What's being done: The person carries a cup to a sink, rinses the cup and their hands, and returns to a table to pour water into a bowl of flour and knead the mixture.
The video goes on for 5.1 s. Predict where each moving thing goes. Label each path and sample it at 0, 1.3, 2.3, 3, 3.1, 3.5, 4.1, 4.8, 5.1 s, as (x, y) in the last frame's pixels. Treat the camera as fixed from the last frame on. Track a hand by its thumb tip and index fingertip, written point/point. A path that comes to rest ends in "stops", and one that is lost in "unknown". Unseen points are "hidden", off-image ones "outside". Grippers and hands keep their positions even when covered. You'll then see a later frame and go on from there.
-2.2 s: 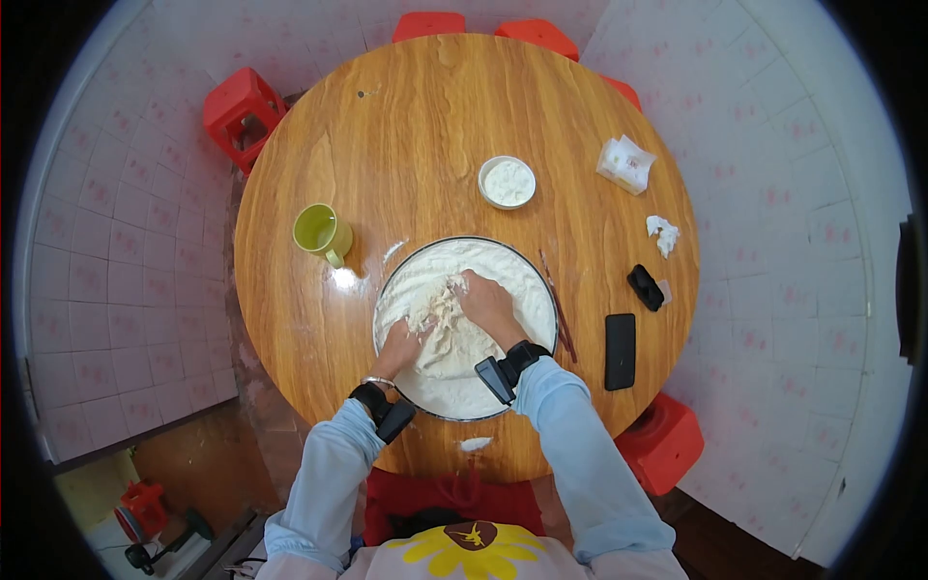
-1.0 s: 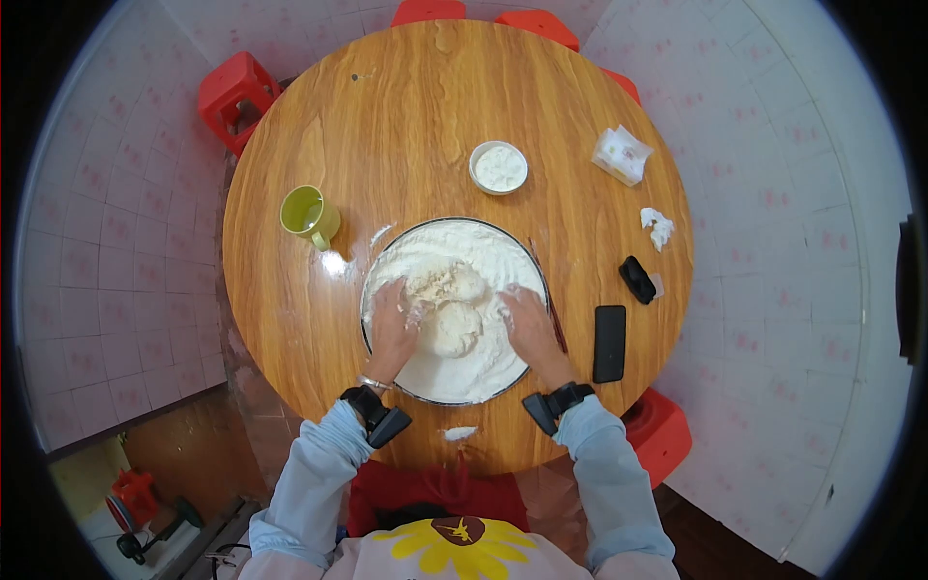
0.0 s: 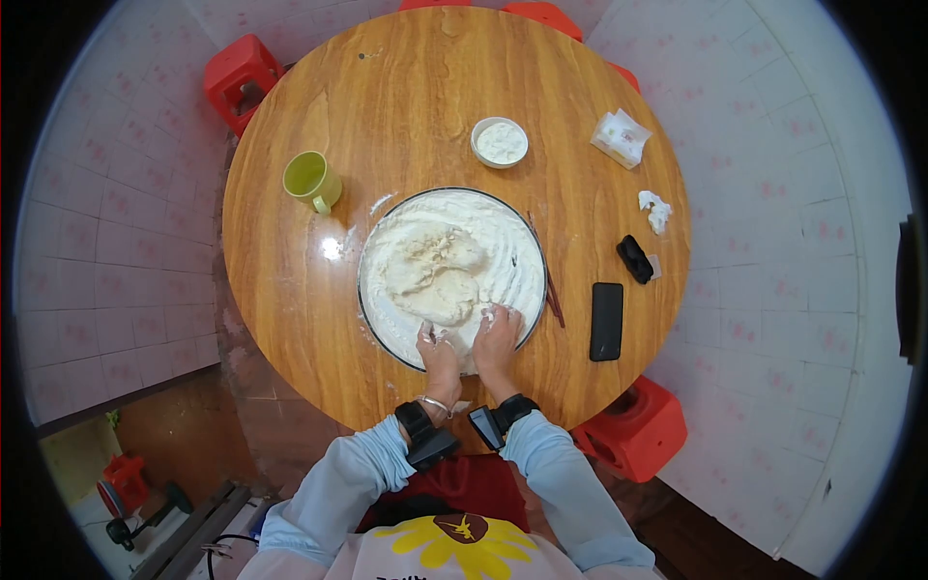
lump of white dough: (434, 273) (434, 273) (434, 273) (434, 273) (434, 273) (434, 273) (441, 255) (444, 264) (441, 266)
left hand: (447, 337)/(435, 318) (394, 304)/(400, 293) (380, 307)/(387, 301) (451, 337)/(454, 326) (453, 337)/(456, 326) (441, 317)/(449, 311) (437, 268)/(411, 231) (429, 287)/(445, 244) (429, 272)/(442, 239)
right hand: (487, 318)/(494, 307) (501, 340)/(505, 321) (495, 335)/(490, 330) (482, 324)/(491, 309) (473, 327)/(482, 314) (460, 304)/(463, 299) (464, 225)/(465, 214) (454, 248)/(465, 223) (442, 255)/(449, 228)

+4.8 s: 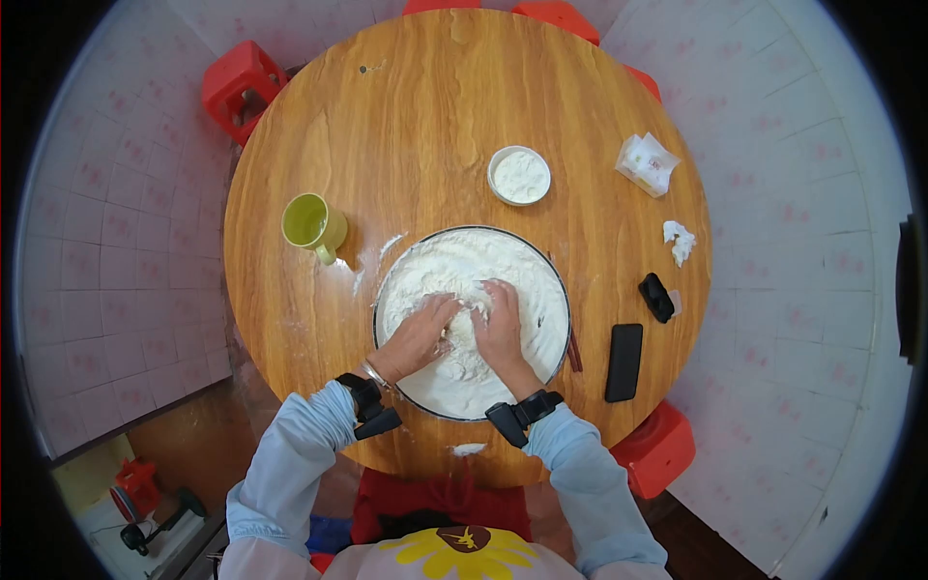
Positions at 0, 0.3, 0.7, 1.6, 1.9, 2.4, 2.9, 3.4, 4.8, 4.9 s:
lump of white dough: (461, 325) (457, 327) (460, 321) (451, 350) (450, 345) (460, 326) (464, 344) (452, 349) (465, 357) (462, 368)
left hand: (445, 344)/(462, 303) (444, 326)/(458, 294) (450, 310)/(459, 274) (444, 373)/(450, 319) (442, 358)/(445, 313) (451, 334)/(449, 292) (460, 364)/(460, 305) (448, 369)/(441, 319) (452, 381)/(455, 323) (453, 395)/(459, 336)
right hand: (471, 306)/(483, 280) (459, 312)/(466, 283) (476, 283)/(482, 267) (459, 346)/(463, 323) (459, 331)/(460, 312) (483, 293)/(483, 288) (477, 332)/(483, 325) (458, 348)/(463, 324) (479, 339)/(480, 321) (473, 360)/(475, 336)

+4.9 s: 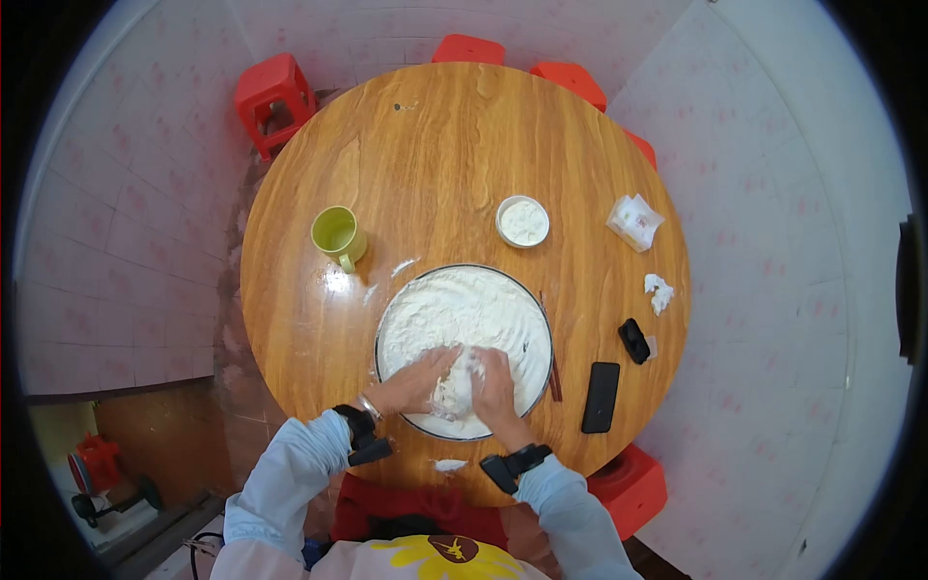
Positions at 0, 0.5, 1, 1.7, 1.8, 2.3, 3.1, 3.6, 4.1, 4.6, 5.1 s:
lump of white dough: (455, 383) (444, 368) (469, 348) (452, 387) (452, 387) (466, 356) (466, 372) (457, 366) (465, 349) (462, 364) (458, 364)
left hand: (444, 405)/(457, 350) (441, 380)/(442, 349) (451, 360)/(451, 328) (449, 418)/(455, 371) (447, 414)/(454, 369) (461, 364)/(466, 333) (465, 399)/(470, 349) (459, 387)/(456, 346) (467, 352)/(465, 322) (461, 391)/(468, 342) (457, 380)/(463, 342)
right hand: (468, 372)/(472, 351) (441, 362)/(447, 341) (496, 311)/(488, 315) (454, 388)/(463, 362) (452, 388)/(462, 363) (480, 334)/(481, 323) (474, 356)/(487, 335) (460, 355)/(469, 331) (483, 313)/(487, 306) (479, 336)/(484, 326) (464, 354)/(476, 328)

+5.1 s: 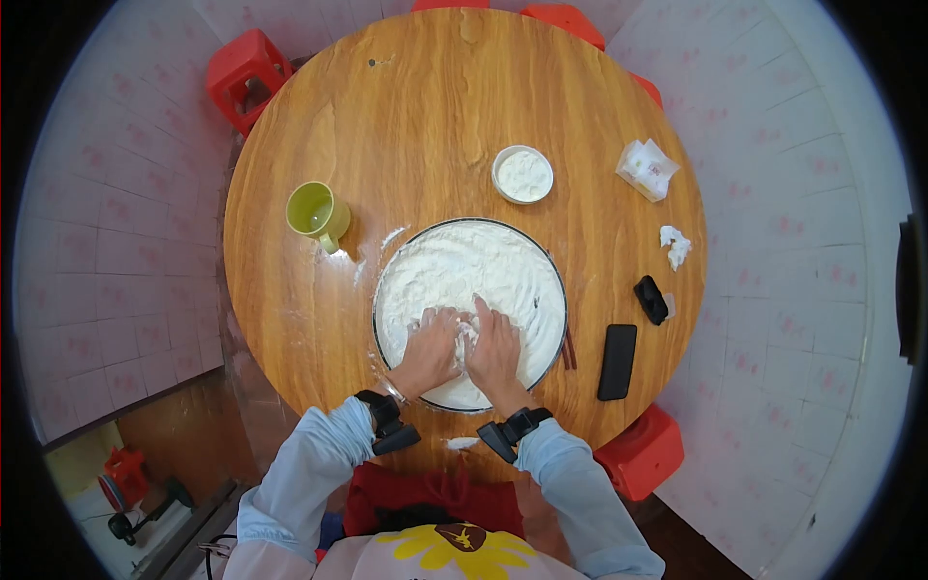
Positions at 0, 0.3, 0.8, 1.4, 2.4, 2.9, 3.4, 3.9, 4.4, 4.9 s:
lump of white dough: (461, 342) (469, 324) (473, 304) (457, 346) (466, 313) (460, 360) (463, 347) (465, 326) (477, 330) (449, 367)
left hand: (461, 359)/(465, 317) (470, 331)/(466, 303) (472, 322)/(463, 288) (456, 365)/(455, 316) (468, 330)/(464, 292) (456, 384)/(463, 323) (458, 365)/(461, 326) (467, 332)/(451, 311) (463, 320)/(447, 295) (456, 386)/(452, 343)
right hand: (466, 331)/(478, 301) (479, 300)/(488, 279) (499, 272)/(498, 265) (465, 342)/(470, 313) (485, 284)/(487, 281) (470, 366)/(474, 343) (468, 338)/(475, 328) (471, 287)/(474, 281) (502, 275)/(501, 289) (461, 344)/(470, 324)

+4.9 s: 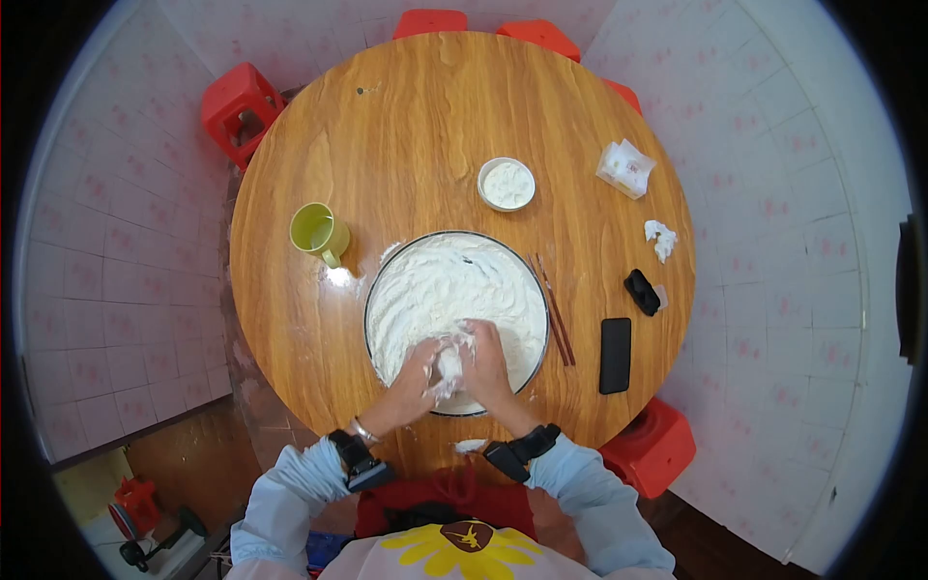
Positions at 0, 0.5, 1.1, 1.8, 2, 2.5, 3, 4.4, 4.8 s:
lump of white dough: (450, 365) (442, 354) (452, 339) (444, 363) (444, 350) (451, 328) (450, 343) (461, 325) (447, 359)
left hand: (457, 382)/(450, 342) (438, 374)/(434, 334) (446, 335)/(437, 299) (447, 387)/(440, 345) (447, 367)/(437, 328) (449, 324)/(445, 294) (456, 359)/(450, 318) (455, 340)/(452, 294) (449, 378)/(442, 328)
right hand: (459, 343)/(467, 324) (447, 346)/(449, 327) (466, 280)/(467, 289) (443, 360)/(450, 338) (443, 337)/(450, 320) (463, 280)/(467, 284) (460, 328)/(469, 321) (486, 286)/(485, 284) (459, 345)/(466, 325)

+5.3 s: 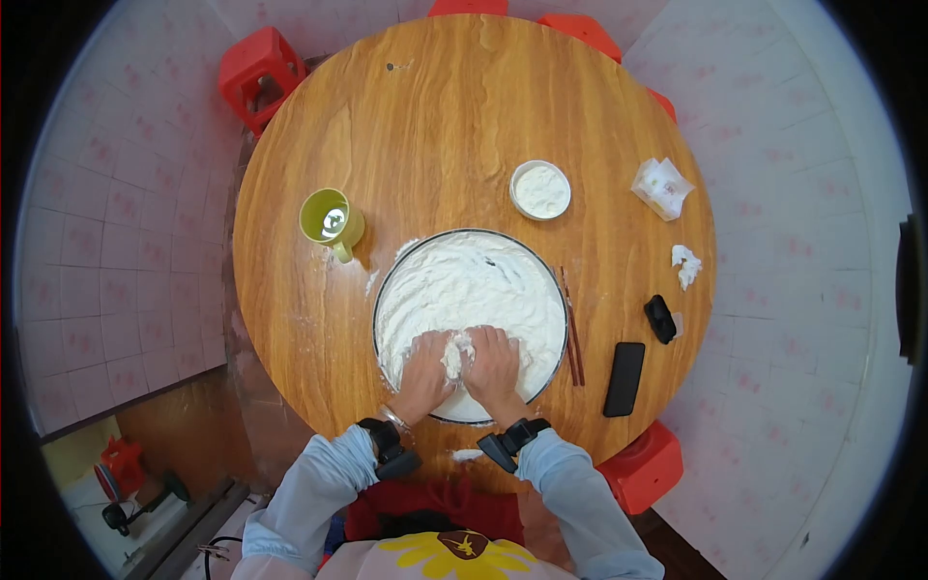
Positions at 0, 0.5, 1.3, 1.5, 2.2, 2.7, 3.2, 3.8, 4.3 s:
lump of white dough: (455, 360) (462, 341) (472, 341) (470, 340) (477, 346) (474, 380) (477, 335) (477, 353) (466, 382)
left hand: (453, 372)/(451, 332) (454, 341)/(454, 308) (451, 335)/(443, 290) (433, 309)/(431, 303) (479, 348)/(469, 307) (469, 400)/(471, 347) (475, 335)/(478, 297) (483, 376)/(476, 325) (458, 404)/(462, 355)
right hand: (462, 349)/(469, 334) (485, 300)/(489, 308) (483, 310)/(481, 304) (482, 301)/(480, 298) (493, 317)/(491, 308) (477, 377)/(483, 349) (493, 302)/(498, 296) (501, 317)/(497, 316) (469, 378)/(478, 357)

